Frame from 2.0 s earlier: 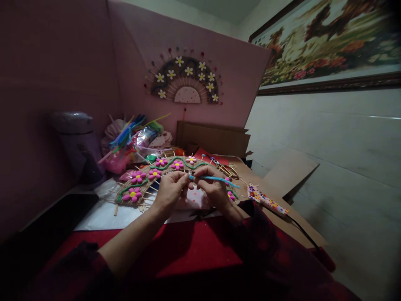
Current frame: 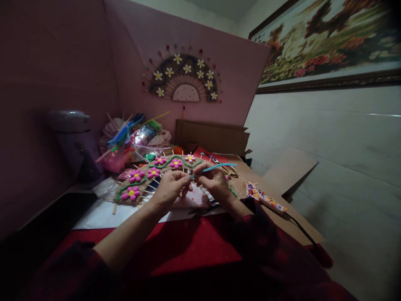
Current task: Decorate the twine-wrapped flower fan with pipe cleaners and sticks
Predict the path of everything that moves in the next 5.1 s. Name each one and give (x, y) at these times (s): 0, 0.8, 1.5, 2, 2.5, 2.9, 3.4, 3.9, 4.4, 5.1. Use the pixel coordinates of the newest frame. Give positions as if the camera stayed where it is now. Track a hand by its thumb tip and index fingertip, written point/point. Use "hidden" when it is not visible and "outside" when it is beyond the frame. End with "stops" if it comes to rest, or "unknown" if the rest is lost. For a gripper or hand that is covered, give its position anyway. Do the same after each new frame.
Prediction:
blue pipe cleaner: (210, 169) (206, 176) (210, 174) (206, 180) (208, 176) (208, 175) (208, 178) (196, 187) (186, 171) (189, 172)
left hand: (195, 176)/(191, 184) (190, 173)/(188, 178) (192, 174)/(189, 182) (191, 173)/(188, 178) (191, 172)/(190, 176) (193, 176)/(191, 181) (191, 175)/(188, 181) (185, 170)/(184, 175) (186, 169)/(184, 175) (192, 174)/(187, 177)
right hand: (194, 175)/(196, 173) (193, 177)/(190, 176) (196, 173)/(195, 173) (192, 177)/(189, 174) (194, 175)/(191, 167) (197, 175)/(192, 167) (193, 177)/(191, 173) (189, 176)/(189, 170) (189, 180)/(184, 177) (197, 176)/(191, 176)

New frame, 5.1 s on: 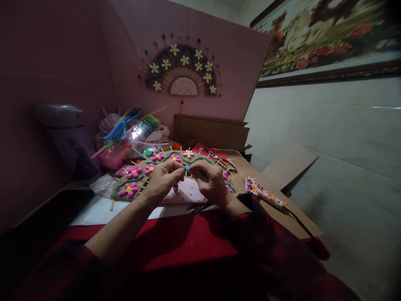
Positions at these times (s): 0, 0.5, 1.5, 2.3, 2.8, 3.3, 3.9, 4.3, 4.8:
right hand: (194, 171)/(189, 172) (189, 180)/(186, 182) (187, 176)/(186, 179) (188, 172)/(188, 177) (189, 175)/(191, 181) (190, 173)/(190, 176) (190, 176)/(189, 178) (188, 174)/(188, 177) (187, 174)/(186, 178)

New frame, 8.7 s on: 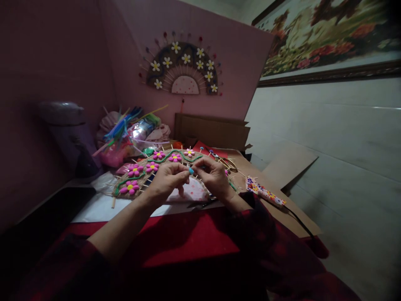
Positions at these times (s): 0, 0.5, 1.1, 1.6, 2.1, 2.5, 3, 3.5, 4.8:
left hand: (193, 173)/(190, 176) (191, 168)/(189, 168) (190, 168)/(188, 172) (188, 171)/(187, 174) (189, 172)/(188, 176) (190, 168)/(189, 173) (187, 168)/(187, 171) (184, 170)/(185, 176) (187, 171)/(188, 171)
right hand: (193, 168)/(194, 171) (189, 172)/(189, 176) (188, 171)/(189, 175) (188, 172)/(190, 178) (190, 172)/(192, 178) (190, 170)/(191, 176) (190, 172)/(190, 176) (189, 178)/(185, 182) (188, 175)/(186, 176)

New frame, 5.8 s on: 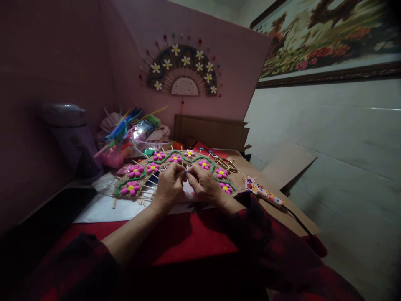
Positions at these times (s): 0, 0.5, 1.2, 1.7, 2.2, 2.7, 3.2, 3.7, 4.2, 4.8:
left hand: (184, 173)/(185, 175) (184, 172)/(187, 174) (189, 171)/(189, 175) (190, 170)/(186, 181) (191, 175)/(187, 184) (192, 177)/(188, 185) (184, 180)/(184, 187) (189, 173)/(188, 181) (186, 170)/(185, 178) (187, 166)/(185, 174)
right hand: (188, 175)/(187, 178) (189, 174)/(189, 178) (190, 171)/(192, 177) (190, 172)/(193, 178) (192, 177)/(195, 182) (191, 179)/(195, 184) (190, 180)/(193, 186) (192, 174)/(196, 181) (190, 173)/(192, 178) (191, 169)/(192, 171)

